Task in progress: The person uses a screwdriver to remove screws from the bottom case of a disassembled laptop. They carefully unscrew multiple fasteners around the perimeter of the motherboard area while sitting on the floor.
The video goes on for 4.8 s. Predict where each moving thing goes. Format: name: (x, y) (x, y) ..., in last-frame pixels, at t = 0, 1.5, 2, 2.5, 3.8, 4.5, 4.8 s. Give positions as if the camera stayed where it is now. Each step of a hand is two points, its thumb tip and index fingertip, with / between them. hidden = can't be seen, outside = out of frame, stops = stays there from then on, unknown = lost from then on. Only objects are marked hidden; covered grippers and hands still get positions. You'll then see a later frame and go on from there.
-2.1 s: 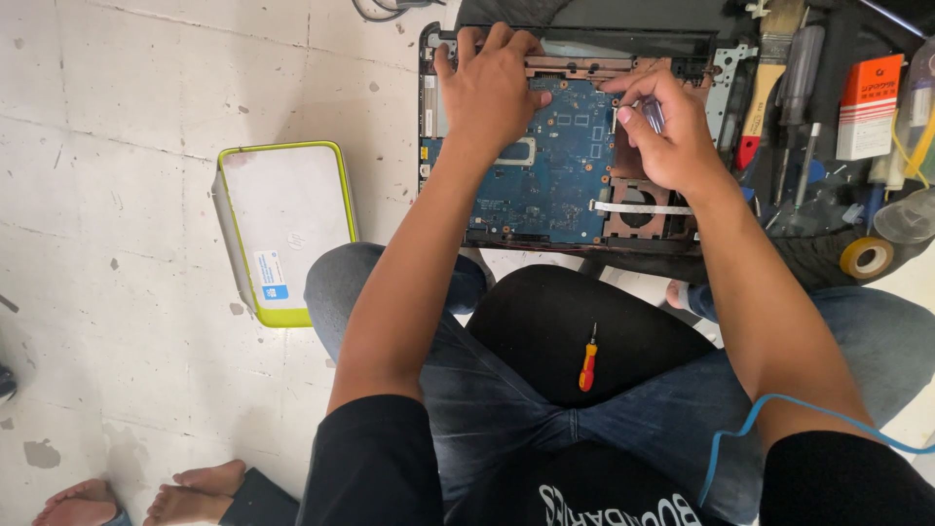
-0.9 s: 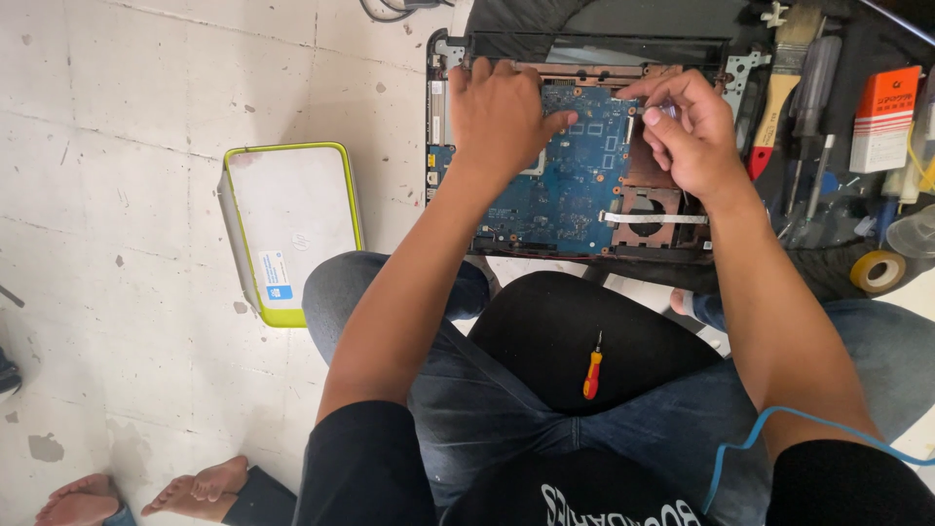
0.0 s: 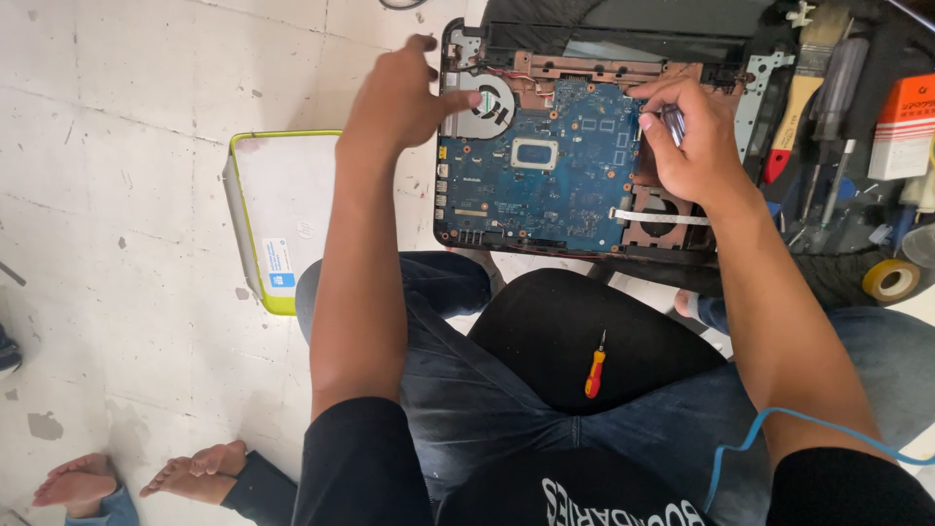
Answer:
screwdriver with translucent purple handle: (673, 124) (671, 127) (673, 128) (680, 135) (704, 150) (693, 155) (689, 156)
left hand: (480, 98)/(426, 45) (575, 110)/(544, 44) (604, 110)/(579, 67) (600, 110)/(588, 45) (634, 99)/(618, 60) (660, 120)/(632, 85) (641, 121)/(630, 96)
right hand: (645, 114)/(650, 108) (644, 120)/(648, 112) (647, 119)/(650, 113) (651, 125)/(655, 120) (675, 135)/(678, 134) (660, 143)/(665, 140) (655, 146)/(663, 145)

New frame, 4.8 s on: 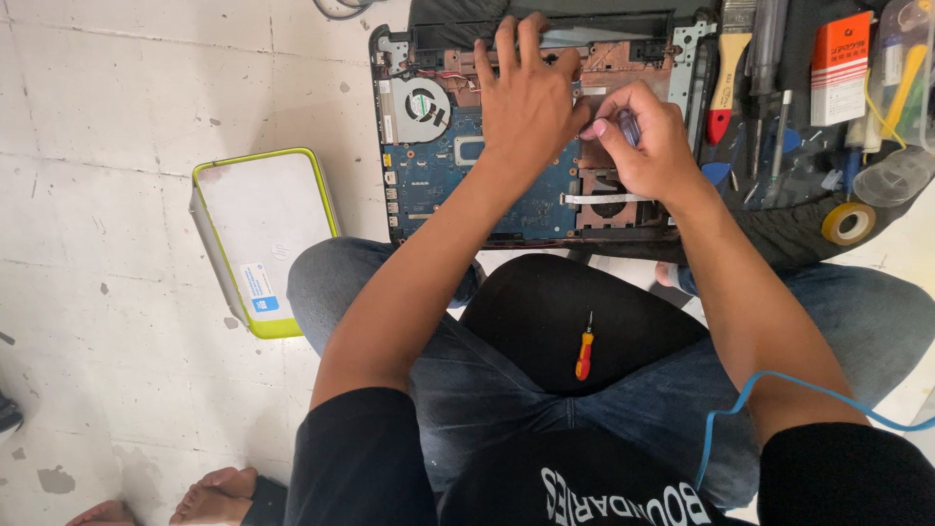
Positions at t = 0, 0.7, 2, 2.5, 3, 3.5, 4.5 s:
screwdriver with translucent purple handle: (630, 127) (642, 114) (643, 107) (641, 125) (639, 110) (632, 116) (674, 171)
left hand: (581, 98)/(565, 75) (586, 107)/(562, 73) (553, 157)/(574, 69) (542, 172)/(562, 64) (547, 175)/(561, 59) (556, 197)/(560, 63) (414, 220)/(388, 198)
right hand: (596, 122)/(603, 119) (606, 107)/(609, 105) (596, 101)/(601, 99) (593, 120)/(596, 115) (602, 106)/(604, 104) (592, 116)/(597, 111) (628, 157)/(634, 153)

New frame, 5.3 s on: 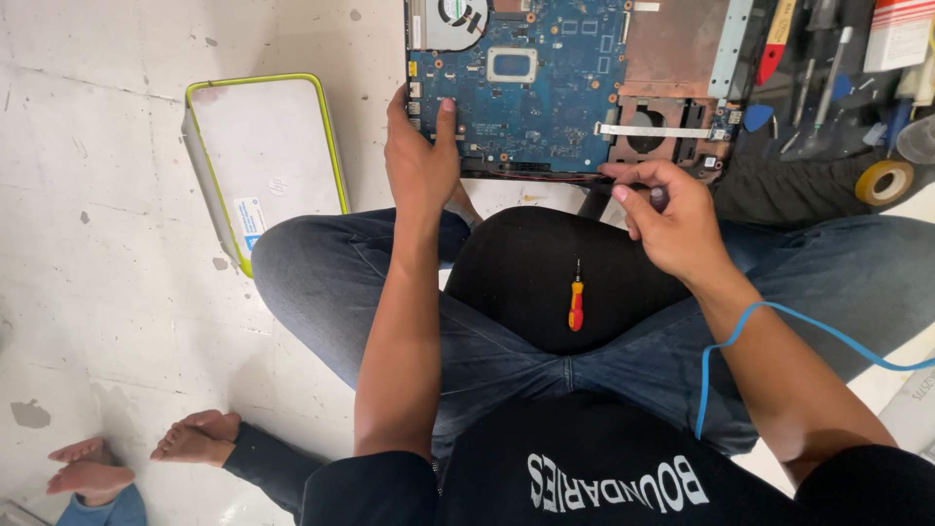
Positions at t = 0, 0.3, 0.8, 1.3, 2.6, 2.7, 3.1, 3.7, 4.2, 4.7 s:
open laptop with blue motherboard: (573, 61) (597, 55) stops
screwdriver with translucent purple handle: (657, 199) (684, 177) (730, 124) (706, 46) (712, 56) (712, 57) (715, 50) stops
left hand: (444, 102)/(404, 88) (443, 133)/(452, 133) (465, 162)/(446, 133) (473, 166)/(447, 149) (466, 156)/(447, 147) (465, 155)/(444, 148) (467, 176)/(443, 144) (464, 170)/(445, 150) (476, 181)/(451, 172) (472, 171)/(448, 167)
right hand: (621, 188)/(620, 190) (644, 170)/(637, 161) (693, 112)/(699, 103) (660, 43)/(670, 36) (663, 38)/(675, 38) (663, 38)/(673, 40) (665, 35)/(674, 36) (665, 32)/(678, 35) stops

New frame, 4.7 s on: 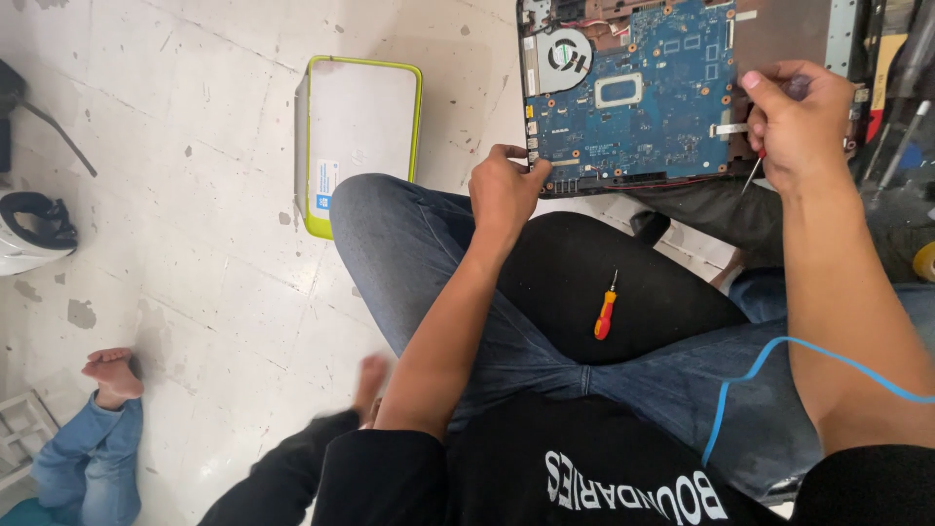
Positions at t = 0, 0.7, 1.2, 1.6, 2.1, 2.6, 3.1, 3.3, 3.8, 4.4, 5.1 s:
screwdriver with translucent purple handle: (793, 96) (791, 99) (785, 103) (779, 102) (779, 106) (779, 106) (777, 104) (776, 105) (770, 107) (767, 107) (643, 178)
left hand: (543, 162)/(521, 157) (542, 149)/(521, 140) (540, 140)/(522, 128) (538, 142)/(520, 126) (536, 169)/(524, 136) (564, 147)/(539, 141) (565, 157)/(544, 148) (566, 157)/(542, 146) (594, 155)/(540, 146) (598, 148)/(520, 144) (597, 152)/(528, 149)
right hand: (745, 76)/(759, 77) (744, 82)/(757, 85) (738, 90)/(749, 89) (732, 95)/(738, 88) (733, 96)/(742, 93) (733, 96)/(743, 92) (731, 93)/(740, 91) (731, 93)/(738, 91) (725, 96)/(735, 92) (725, 95)/(734, 96) (619, 176)/(614, 172)

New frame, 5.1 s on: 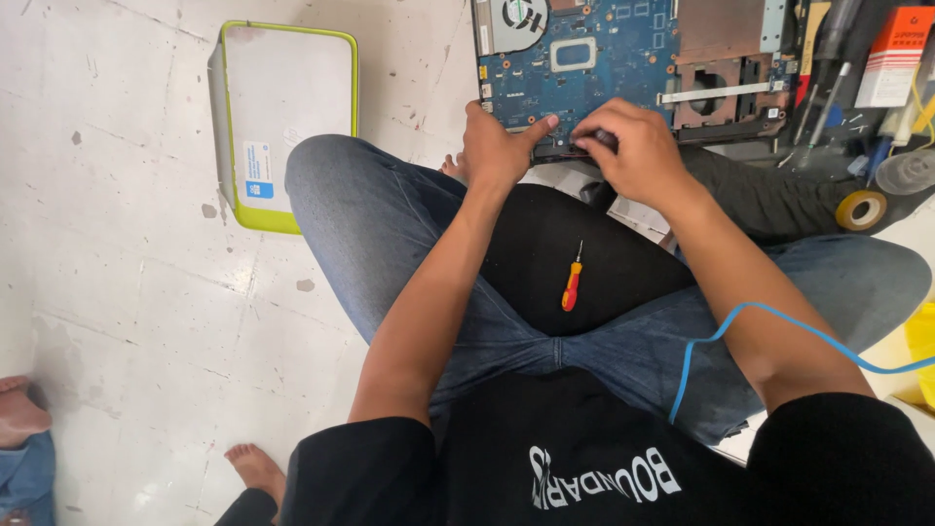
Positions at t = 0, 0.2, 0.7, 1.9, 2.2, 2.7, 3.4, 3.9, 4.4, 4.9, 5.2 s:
open laptop with blue motherboard: (630, 51) (626, 51) (624, 52) (627, 42) (625, 44) (624, 45) (627, 36) (619, 35) (619, 52) stops
screwdriver with translucent purple handle: (603, 140) (595, 142) (603, 141) (577, 150) (592, 142) (595, 148) (703, 107) (711, 123) (720, 137) (714, 142) (715, 143)
left hand: (556, 115)/(483, 115) (554, 117)/(483, 111) (553, 116)/(485, 111) (549, 115)/(483, 110) (548, 114)/(482, 108) (548, 115)/(482, 108) (525, 66)/(462, 56) (502, 75)/(473, 87) (644, 175)/(703, 45) (647, 175)/(708, 49) (643, 171)/(698, 48)
right hand: (580, 139)/(574, 135) (575, 139)/(570, 131) (584, 136)/(583, 128) (568, 157)/(570, 141) (581, 139)/(587, 127) (577, 137)/(575, 116) (677, 93)/(685, 92) (685, 110)/(683, 114) (697, 130)/(703, 132) stops

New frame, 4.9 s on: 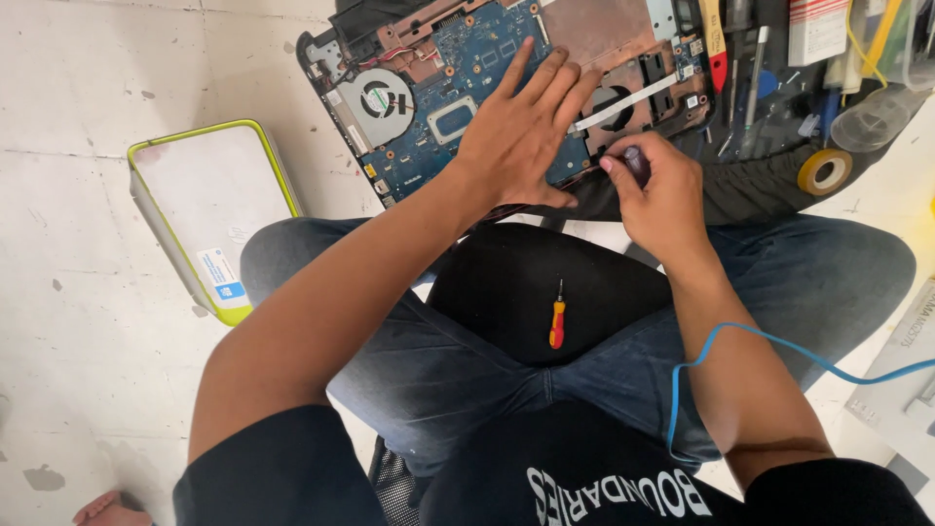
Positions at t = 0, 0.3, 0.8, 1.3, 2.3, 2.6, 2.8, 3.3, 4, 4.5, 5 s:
open laptop with blue motherboard: (504, 96) (505, 94) (507, 95) (506, 96) (513, 98) (517, 96) (519, 98) (519, 107) (529, 111) (517, 107) (504, 103)
screwdriver with translucent purple handle: (636, 164) (637, 166) (636, 169) (618, 174) (624, 161) (625, 161) (622, 164) (624, 163) (626, 160) (645, 159) (635, 169)
left hand: (580, 210)/(597, 70) (574, 205)/(589, 66) (572, 203)/(589, 75) (577, 165)/(572, 58) (556, 78)/(550, 31) (562, 73)/(550, 41) (567, 72)/(559, 49) unknown
right hand: (607, 160)/(612, 151) (609, 160)/(613, 154) (604, 162)/(605, 154) (593, 165)/(591, 158) (594, 164)/(608, 161) (596, 164)/(610, 157) (595, 165)/(608, 157) (597, 161)/(608, 159) (601, 156)/(615, 153) (612, 157)/(611, 150) (607, 167)/(611, 160)

